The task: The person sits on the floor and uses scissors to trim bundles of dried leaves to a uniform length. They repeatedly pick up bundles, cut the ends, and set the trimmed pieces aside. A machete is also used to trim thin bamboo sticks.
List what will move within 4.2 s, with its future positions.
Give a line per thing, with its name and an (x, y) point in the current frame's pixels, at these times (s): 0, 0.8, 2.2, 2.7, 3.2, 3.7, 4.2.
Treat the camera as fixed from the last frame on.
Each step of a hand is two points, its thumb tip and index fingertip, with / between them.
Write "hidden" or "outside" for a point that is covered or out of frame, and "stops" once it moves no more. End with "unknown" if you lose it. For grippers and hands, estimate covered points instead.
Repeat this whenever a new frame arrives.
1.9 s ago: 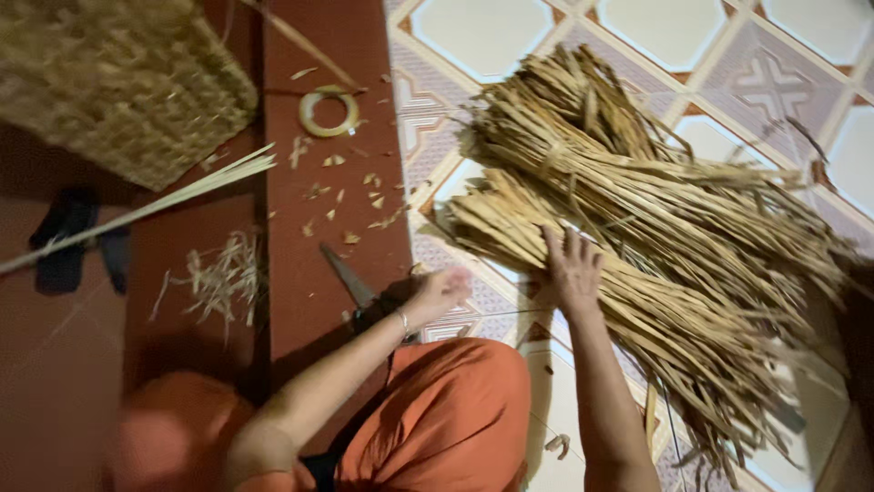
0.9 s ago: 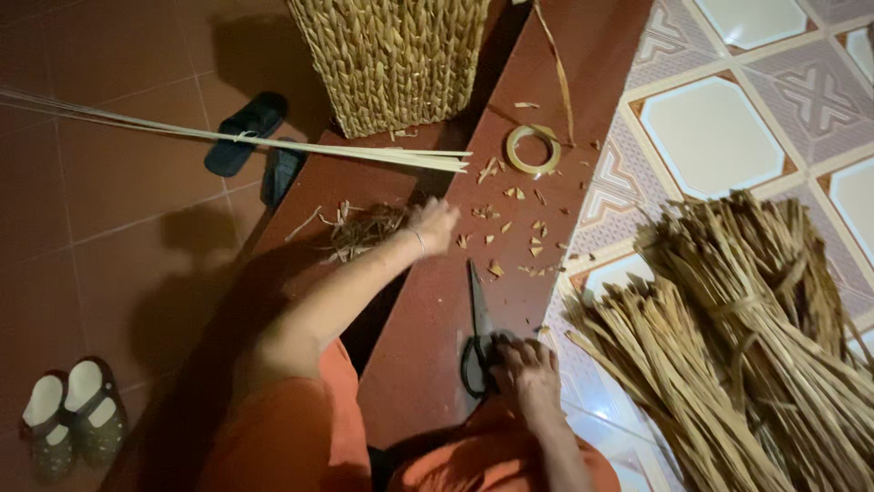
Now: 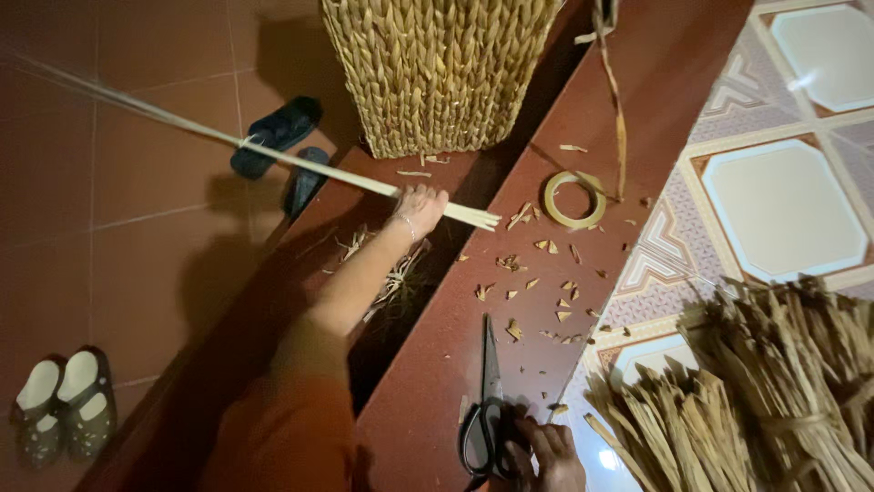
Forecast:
bundle of thin bamboo sticks: (246, 144) (232, 320) (528, 399) (552, 393) (542, 384) (536, 366) (533, 364)
short white string tie: (243, 142) hidden (564, 370) (562, 363) (572, 369) (569, 356) (560, 367)
left hand: (437, 203)/(439, 196) (521, 358)/(568, 317) (513, 356)/(506, 346) (509, 347)/(505, 344) (511, 348)/(506, 345) (511, 339)/(506, 336) (510, 349)/(502, 340)
right hand: (514, 444)/(523, 421) (586, 363)/(570, 346) (560, 366)/(547, 365) (571, 372)/(562, 370) (577, 366)/(569, 374) (622, 412)/(641, 374) (556, 361)/(566, 367)

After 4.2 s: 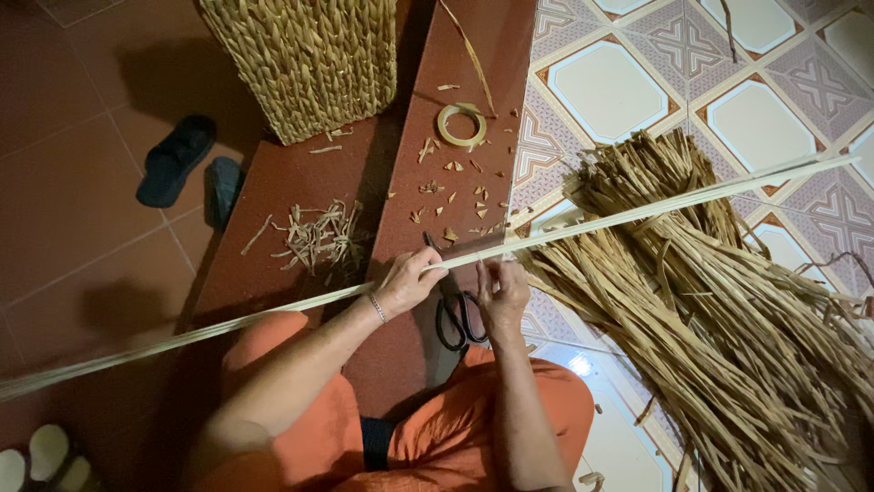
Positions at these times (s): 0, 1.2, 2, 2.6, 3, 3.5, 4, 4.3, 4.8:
bundle of thin bamboo sticks: (457, 261) (377, 246) (379, 249) (366, 229) stops
single bamboo strip: hidden hidden hidden (313, 271) (338, 309) (342, 335) (337, 340) (328, 335) (333, 333)
bundle of dried leaves: (666, 338) (666, 338) (666, 338) (666, 338) (666, 338) (666, 338) (666, 338) (666, 338) (762, 426)
short white string tie: (482, 262) (409, 314) (382, 296) stops
left hand: (443, 270)/(435, 266) (411, 235)/(411, 236) (333, 249)/(331, 249) (460, 302)/(471, 286) (537, 367)/(541, 356) (476, 362)/(475, 356) (455, 356)/(457, 352) (450, 353)/(449, 353) (436, 350)/(434, 348)
right hand: (481, 265)/(489, 265) (439, 336)/(440, 315) (527, 260)/(513, 269) (438, 292)/(433, 291) (406, 334)/(399, 332) (571, 484)/(562, 477) outside outside/(608, 491) (650, 349)/(658, 355)

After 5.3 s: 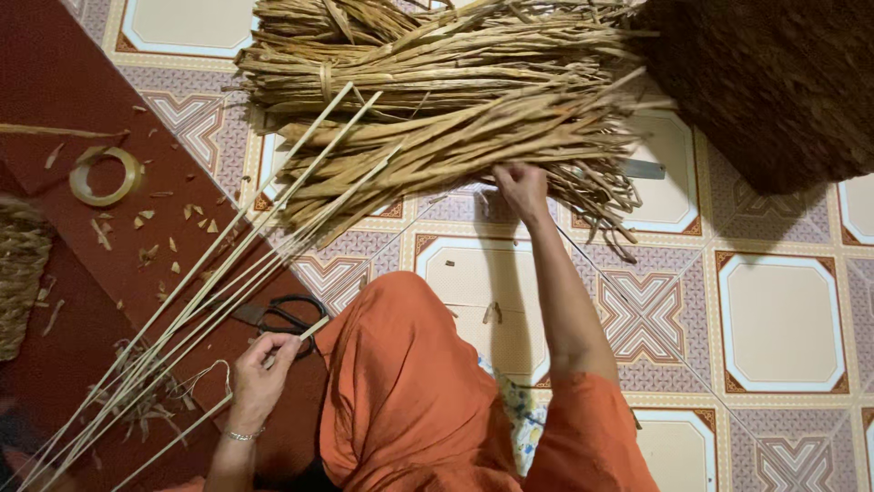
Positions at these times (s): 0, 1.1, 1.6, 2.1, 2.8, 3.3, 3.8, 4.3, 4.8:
single bamboo strip: (205, 417) (227, 401) (194, 406) (105, 457) (83, 449) (47, 467) (58, 459) (30, 470) (27, 465)
black scissors: (266, 317) (266, 317) (266, 317) (266, 317) (266, 317) (266, 317) (266, 317) (265, 297) (288, 343)
machete with wooden handle: (642, 169) (619, 200) (648, 233) (299, 232) (221, 288) (256, 221) (271, 200) (260, 225) (260, 225)
bundle of dried leaves: (464, 148) (430, 128) stops
left hand: (294, 343)/(295, 342) (303, 341)/(306, 341) (314, 309)/(315, 308) (281, 275)/(268, 261) (258, 267)/(259, 265) (239, 276)/(219, 260) (230, 275)/(230, 275) (208, 271)/(209, 270) (213, 268)/(214, 268)
right hand: (494, 167)/(499, 169) (641, 194)/(631, 195) (652, 235)/(648, 240) (340, 218)/(347, 217) (310, 269)/(317, 270) (312, 240)/(318, 209) (344, 209)/(348, 156) (324, 275)/(307, 259) (348, 327)/(347, 324)

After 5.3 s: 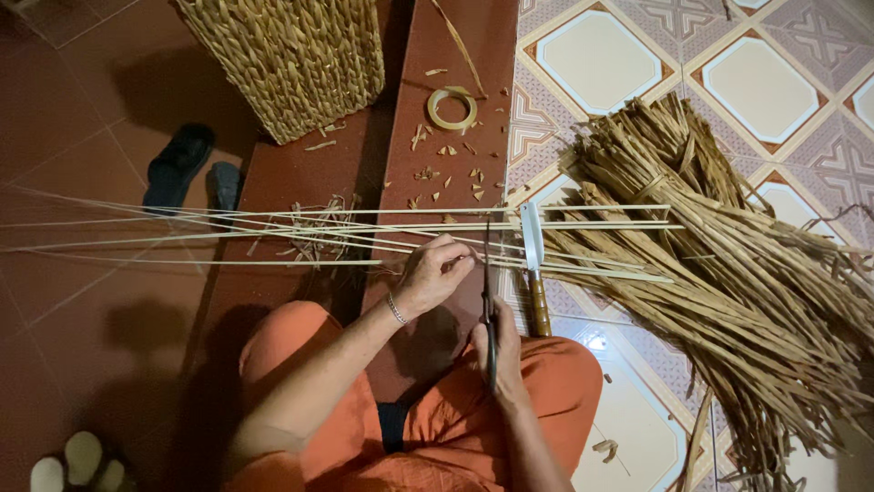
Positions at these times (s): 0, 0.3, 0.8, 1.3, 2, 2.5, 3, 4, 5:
black scissors: (489, 312) (491, 304) (486, 304) (487, 297) (447, 312) stops
machete with wooden handle: (534, 260) (534, 260) (534, 260) (534, 260) (534, 260) (532, 251) (551, 245) (513, 257) (504, 267)
left hand: (470, 261)/(470, 258) (468, 267)/(473, 262) (465, 269)/(459, 271) (466, 263)/(465, 262) (452, 248)/(451, 246) (472, 247)/(471, 246) (471, 246)/(470, 246) (469, 260)/(469, 259) (468, 269)/(468, 267)
right hand: (476, 324)/(491, 297) (471, 327)/(496, 292) (465, 320)/(483, 309) (469, 306)/(480, 295) (467, 323)/(457, 297) (527, 265)/(559, 253) (536, 261)/(571, 255) (521, 279)/(485, 259) (514, 292)/(483, 288)

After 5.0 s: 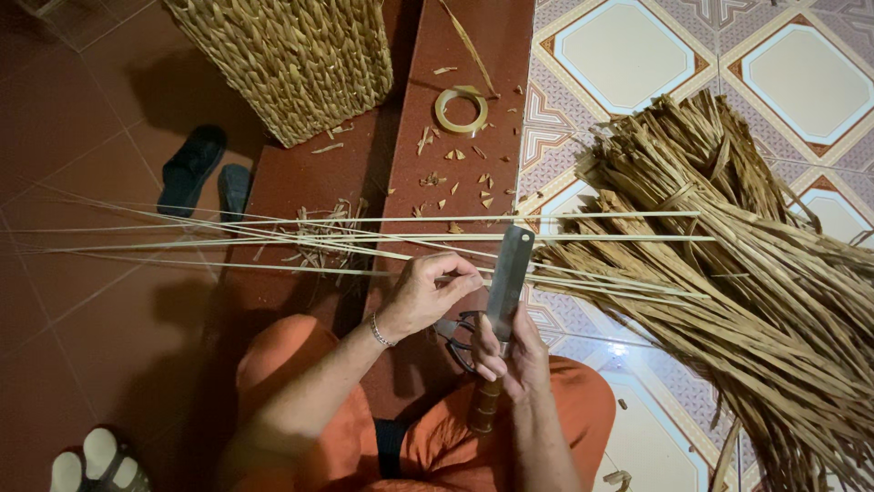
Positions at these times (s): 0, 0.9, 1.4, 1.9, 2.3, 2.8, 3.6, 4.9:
single bamboo strip: (280, 268) (278, 274) (278, 279) (277, 281) (277, 276) (277, 285) stops
right hand: (526, 306)/(493, 301) (524, 306)/(494, 299) (521, 306)/(492, 303) (519, 306)/(494, 305) (523, 303)/(494, 294) (525, 294)/(500, 283) (528, 298)/(503, 292) (530, 294)/(494, 322)

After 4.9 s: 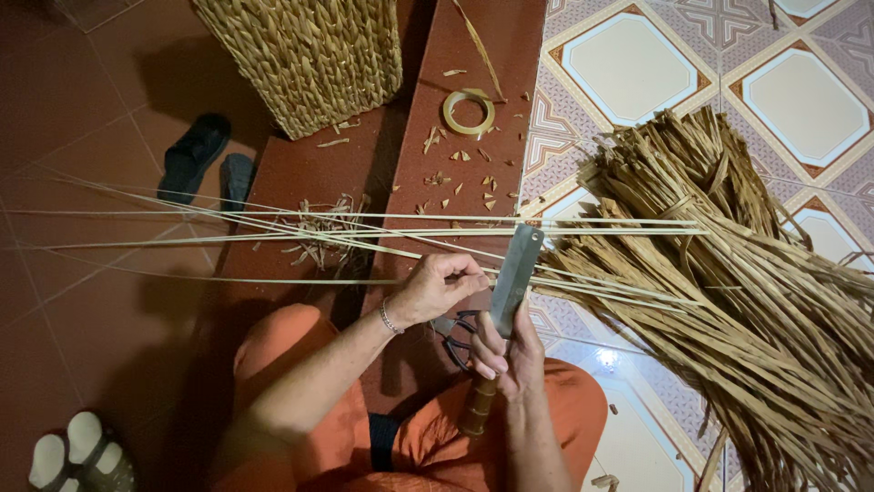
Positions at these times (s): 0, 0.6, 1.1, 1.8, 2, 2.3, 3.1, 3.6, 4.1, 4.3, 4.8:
single bamboo strip: (280, 282) (280, 287) (280, 284) (280, 268) (286, 269) (286, 270) (286, 279) (305, 292) (314, 295) (312, 296) (320, 278)
machete with wooden handle: (507, 298) (502, 296) (499, 294) (508, 293) (511, 292) (508, 292) (496, 287) (511, 285) (503, 286) (495, 284) (519, 283)
left hand: (486, 283)/(480, 284) (483, 284)/(477, 288) (481, 286)/(477, 289) (477, 282)/(468, 288) (477, 281)/(464, 289) (478, 283)/(457, 292) (480, 285)/(469, 294) (476, 282)/(475, 288) (479, 285)/(476, 289) (481, 282)/(476, 286) (465, 280)/(460, 288)
right hand: (529, 299)/(493, 324) (525, 296)/(486, 325) (518, 299)/(488, 303) (533, 294)/(477, 317) (534, 293)/(491, 320) (531, 291)/(485, 294) (519, 290)/(483, 308) (534, 289)/(486, 297) (524, 292)/(481, 305) (515, 290)/(486, 291) (542, 286)/(490, 284)

